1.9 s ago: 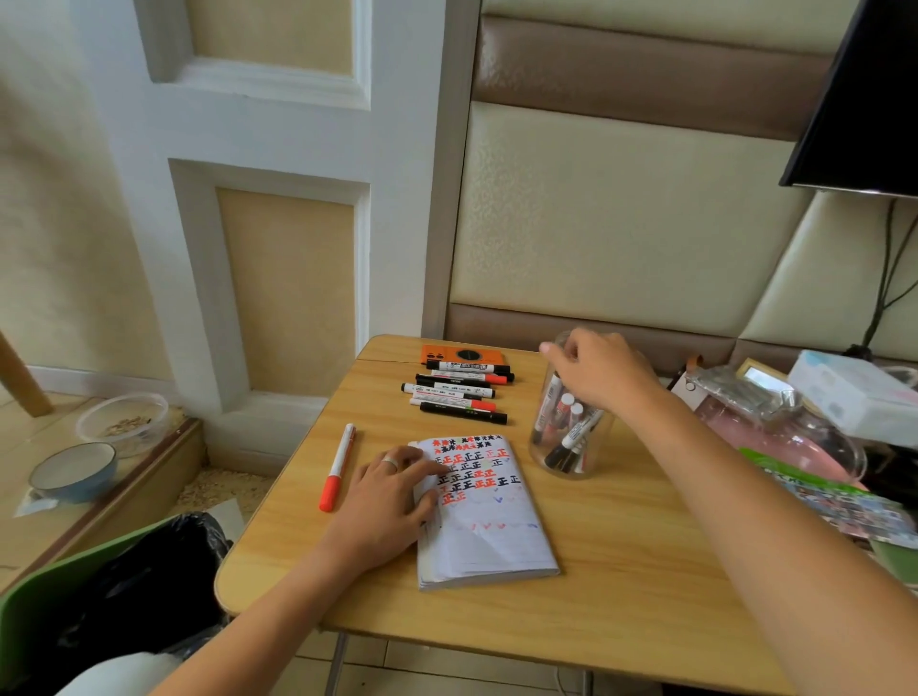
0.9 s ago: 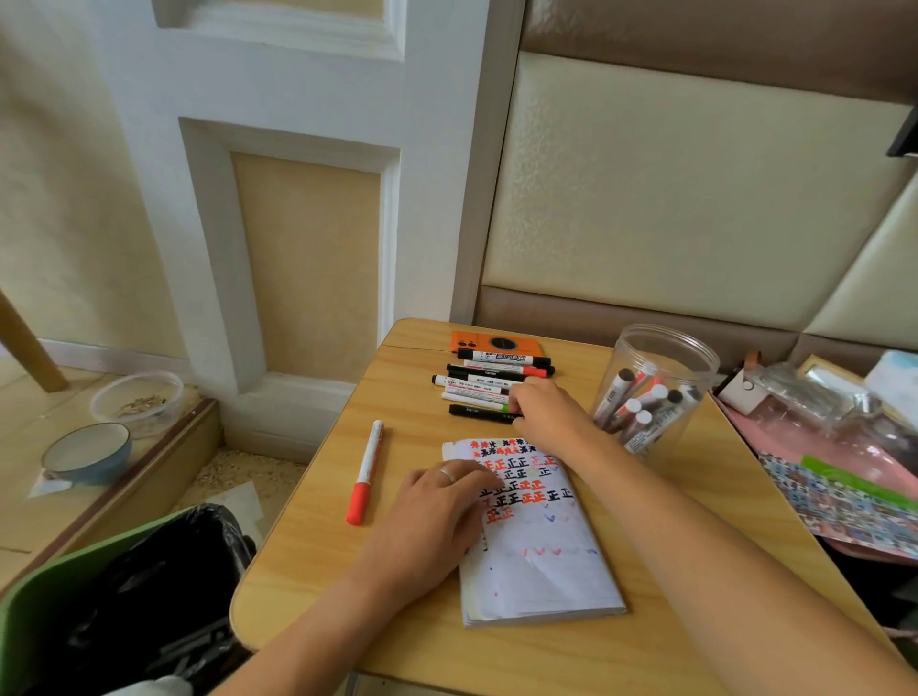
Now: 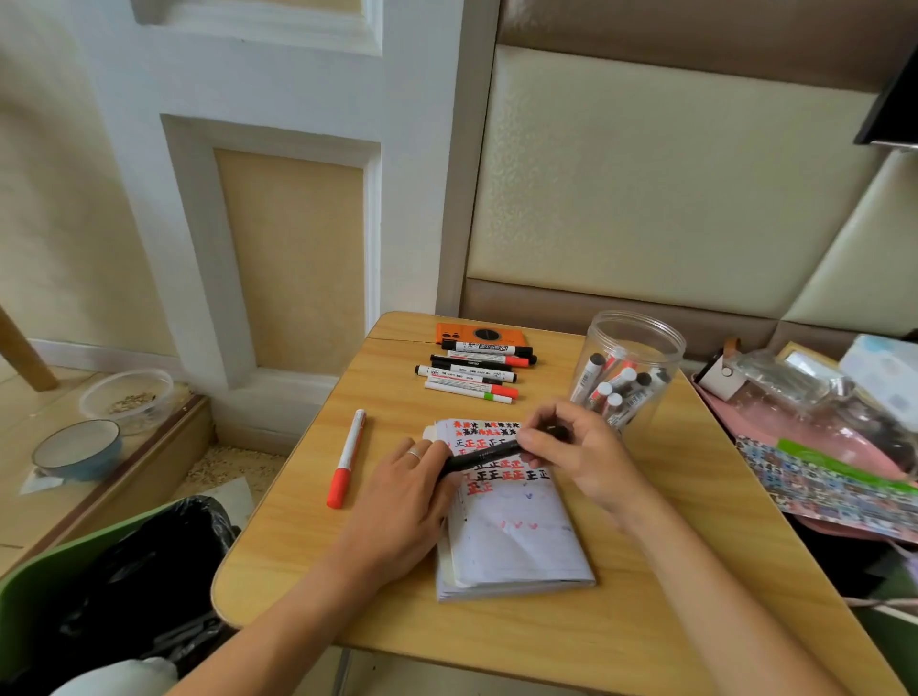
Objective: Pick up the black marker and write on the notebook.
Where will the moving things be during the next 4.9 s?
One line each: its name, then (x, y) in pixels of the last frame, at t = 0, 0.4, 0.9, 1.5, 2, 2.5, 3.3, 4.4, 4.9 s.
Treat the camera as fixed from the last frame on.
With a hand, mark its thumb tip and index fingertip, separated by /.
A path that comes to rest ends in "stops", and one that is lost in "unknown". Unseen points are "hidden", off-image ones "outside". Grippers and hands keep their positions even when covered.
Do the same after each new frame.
all-black marker: (499, 451) (476, 479) (499, 466) (526, 450) (556, 440) (548, 460) (542, 461) stops
left hand: (458, 468)/(445, 481) (467, 477)/(457, 490) (459, 469)/(455, 487) (448, 486)/(438, 476) (475, 491)/(471, 452) (473, 506)/(477, 446) (473, 510)/(485, 462) stops
right hand: (522, 435)/(525, 434) (477, 486)/(463, 467) (458, 484)/(462, 478) (509, 447)/(514, 443) (507, 441)/(504, 431) (502, 472)/(512, 477) (501, 474)/(512, 474) (503, 474)/(512, 476) (498, 477)/(507, 479)

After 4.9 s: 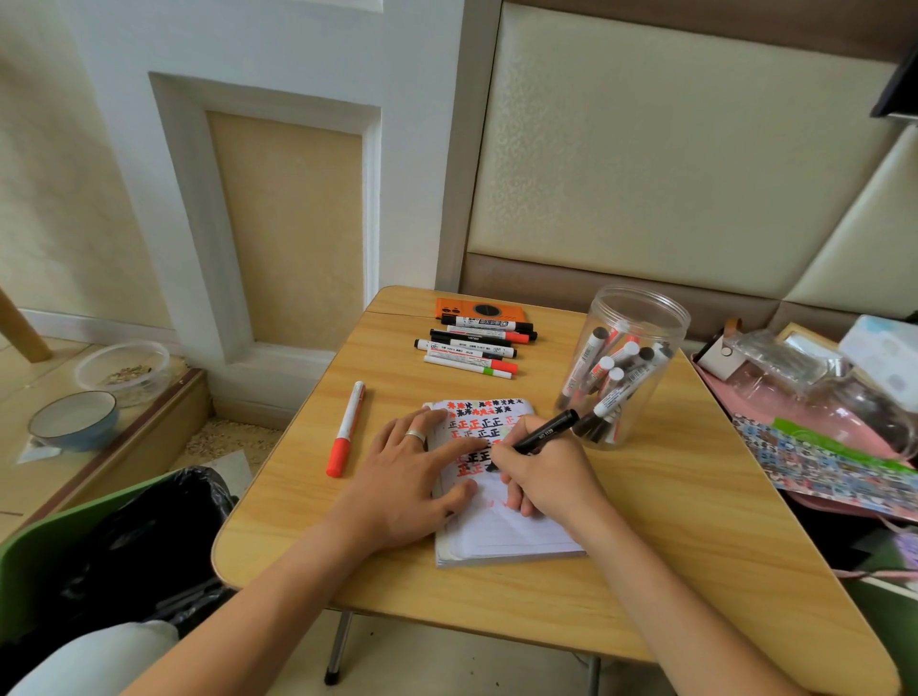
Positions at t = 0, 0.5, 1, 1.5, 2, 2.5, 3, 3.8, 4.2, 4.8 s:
all-black marker: (539, 436) (541, 434) (550, 430) (525, 431) (516, 432) (496, 430) (474, 441) (460, 441) (464, 439) (666, 251)
left hand: (472, 480)/(483, 435) (474, 479)/(484, 434) (428, 445)/(445, 414) (445, 426)/(447, 415) (450, 428)/(455, 428) (461, 437)/(464, 440) (469, 454)/(472, 427) (440, 438)/(443, 438) (449, 437)/(454, 435) (468, 469)/(477, 427)
right hand: (497, 449)/(506, 452) (500, 449)/(511, 451) (502, 436)/(509, 446) (477, 426)/(482, 430) (479, 427)/(482, 429) (515, 391)/(468, 417) (493, 431)/(494, 433) (468, 441)/(473, 444) (476, 433)/(477, 441) (692, 231)/(702, 206)

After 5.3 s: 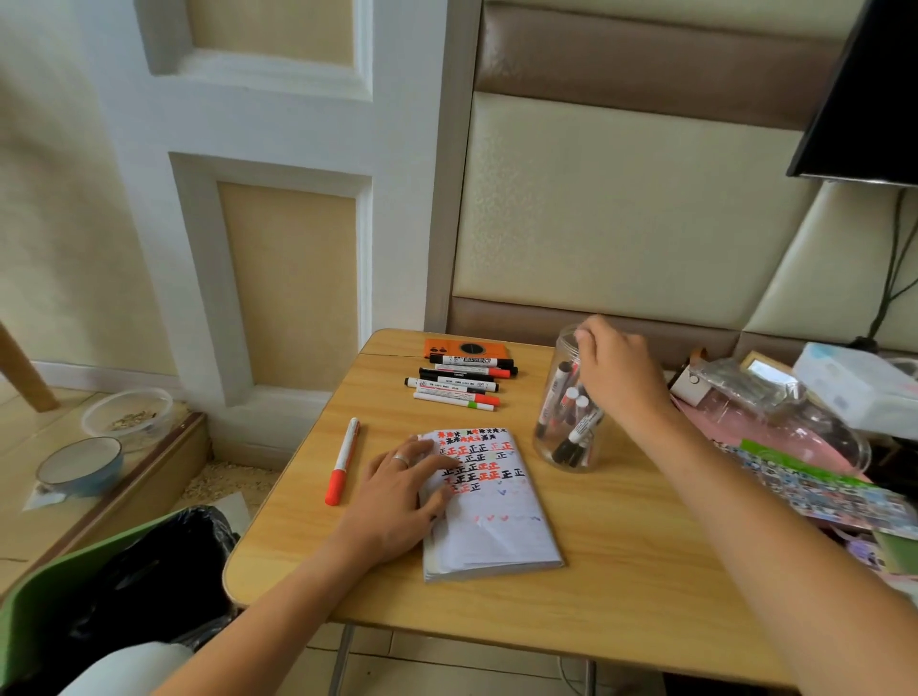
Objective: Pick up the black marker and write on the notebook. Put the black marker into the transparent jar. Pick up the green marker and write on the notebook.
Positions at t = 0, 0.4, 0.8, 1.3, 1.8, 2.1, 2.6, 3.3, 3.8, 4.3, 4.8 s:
thin white and green marker: (453, 400) (453, 400) (453, 400) (441, 399) (448, 376) (486, 431) (489, 465) (454, 474) (470, 462) (515, 456) (530, 460)
left hand: (450, 482)/(458, 459) (449, 484)/(457, 460) (448, 481)/(457, 458) (450, 479)/(456, 453) (450, 482)/(457, 453) (452, 463)/(450, 467) (447, 467)/(444, 474) (439, 460)/(433, 485) (448, 469)/(441, 471) (464, 485)/(457, 441) (459, 497)/(461, 450)
right hand: (585, 328)/(581, 343) (563, 336)/(576, 339) (482, 377)/(472, 374) (473, 403)/(472, 400) (472, 398)/(464, 384) (463, 456)/(463, 446) (494, 458)/(496, 459) (451, 475)/(450, 474) (474, 459)/(467, 462) (507, 451)/(490, 425) (491, 461)/(490, 465)

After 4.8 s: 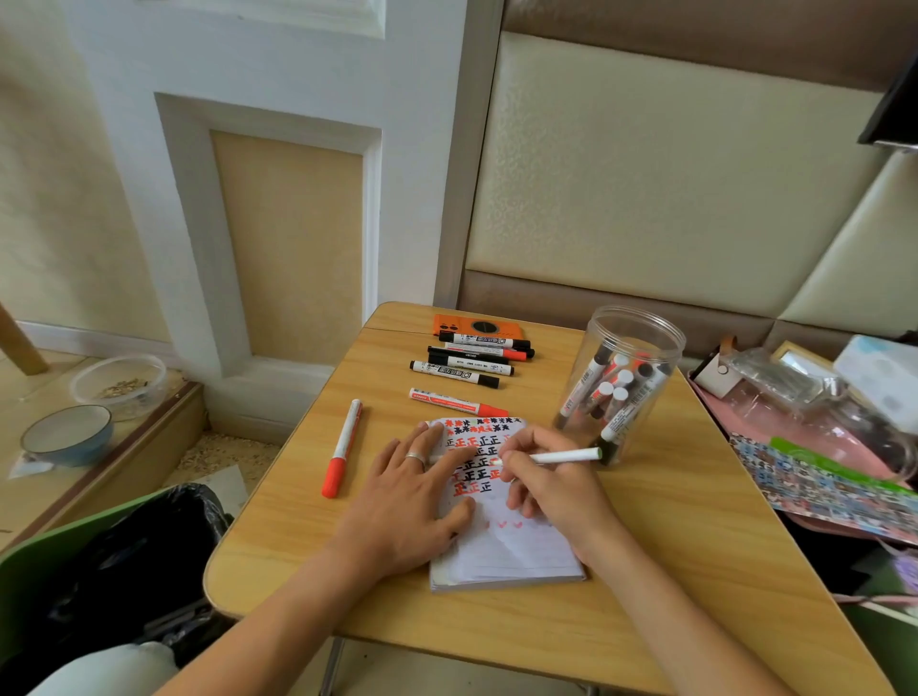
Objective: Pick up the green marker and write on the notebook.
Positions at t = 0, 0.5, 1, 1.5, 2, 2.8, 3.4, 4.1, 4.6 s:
thin white and green marker: (552, 458) (554, 457) (553, 456) (552, 457) (554, 454) (553, 454) (532, 457) (529, 456) (491, 456)
left hand: (472, 497)/(474, 441) (470, 497)/(473, 439) (470, 497)/(473, 439) (470, 497)/(473, 440) (471, 498)/(473, 440) (471, 497)/(475, 439) (440, 465)/(469, 435) (445, 463)/(461, 434) (455, 468)/(458, 465)
right hand: (508, 456)/(507, 461) (504, 467)/(520, 474) (509, 467)/(521, 473) (508, 469)/(519, 476) (508, 466)/(519, 473) (512, 473)/(523, 475) (480, 453)/(491, 466) (481, 451)/(490, 463) (515, 420)/(507, 438)

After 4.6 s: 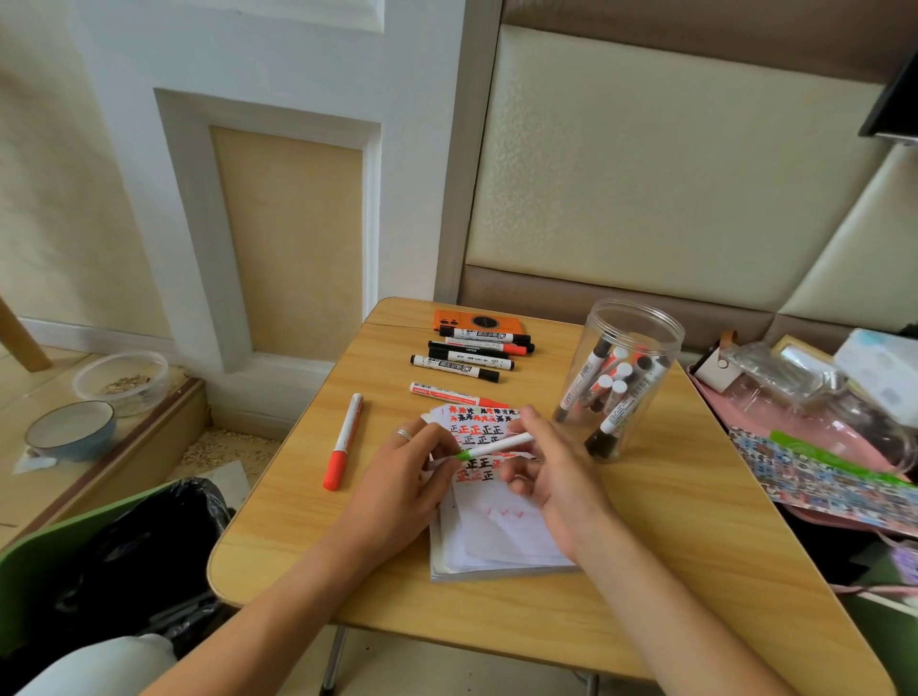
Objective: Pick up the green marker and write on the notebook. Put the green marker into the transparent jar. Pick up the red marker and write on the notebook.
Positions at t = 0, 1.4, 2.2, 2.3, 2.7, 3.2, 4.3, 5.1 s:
thin white and green marker: (491, 448) (482, 447) (652, 293) hidden hidden hidden (620, 358) (620, 358)
white marker with red cap and red label: (458, 397) (458, 397) (458, 397) (458, 397) (458, 397) (453, 398) (490, 398) (483, 469)
left hand: (455, 460)/(458, 457) (461, 467)/(452, 442) (454, 479)/(462, 439) (454, 480)/(463, 440) (452, 478)/(461, 439) (450, 481)/(473, 441) (470, 461)/(463, 443) (465, 458)/(456, 477)
right hand: (515, 413)/(506, 431) (497, 446)/(499, 441) (660, 293)/(652, 287) (639, 307)/(634, 317) (593, 314)/(607, 324) (486, 379)/(474, 379) (479, 428)/(474, 424) (472, 474)/(469, 464)

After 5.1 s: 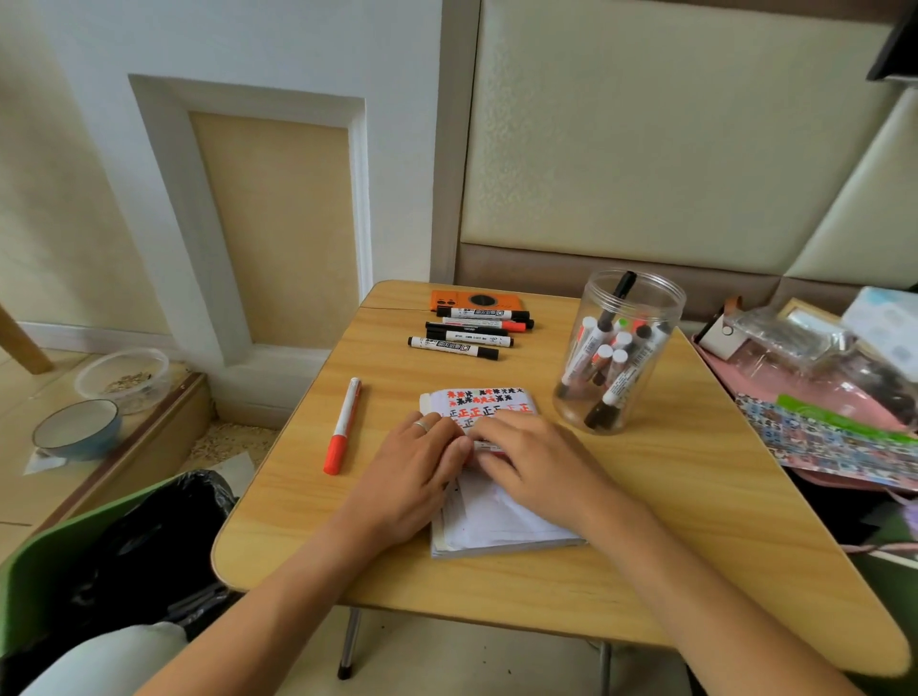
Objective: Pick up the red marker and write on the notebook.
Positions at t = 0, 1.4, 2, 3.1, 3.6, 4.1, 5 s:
white marker with red cap and red label: (485, 446) (520, 417) (570, 416) stops
left hand: (465, 436)/(457, 456) (459, 457)/(472, 427) (490, 478)/(489, 421) (483, 478)/(498, 439) stops
right hand: (473, 451)/(469, 442) (536, 407)/(508, 379) (523, 415)/(520, 413) (521, 438)/(532, 439) (522, 438)/(533, 442) (520, 435)/(530, 440) (524, 440)/(535, 446)

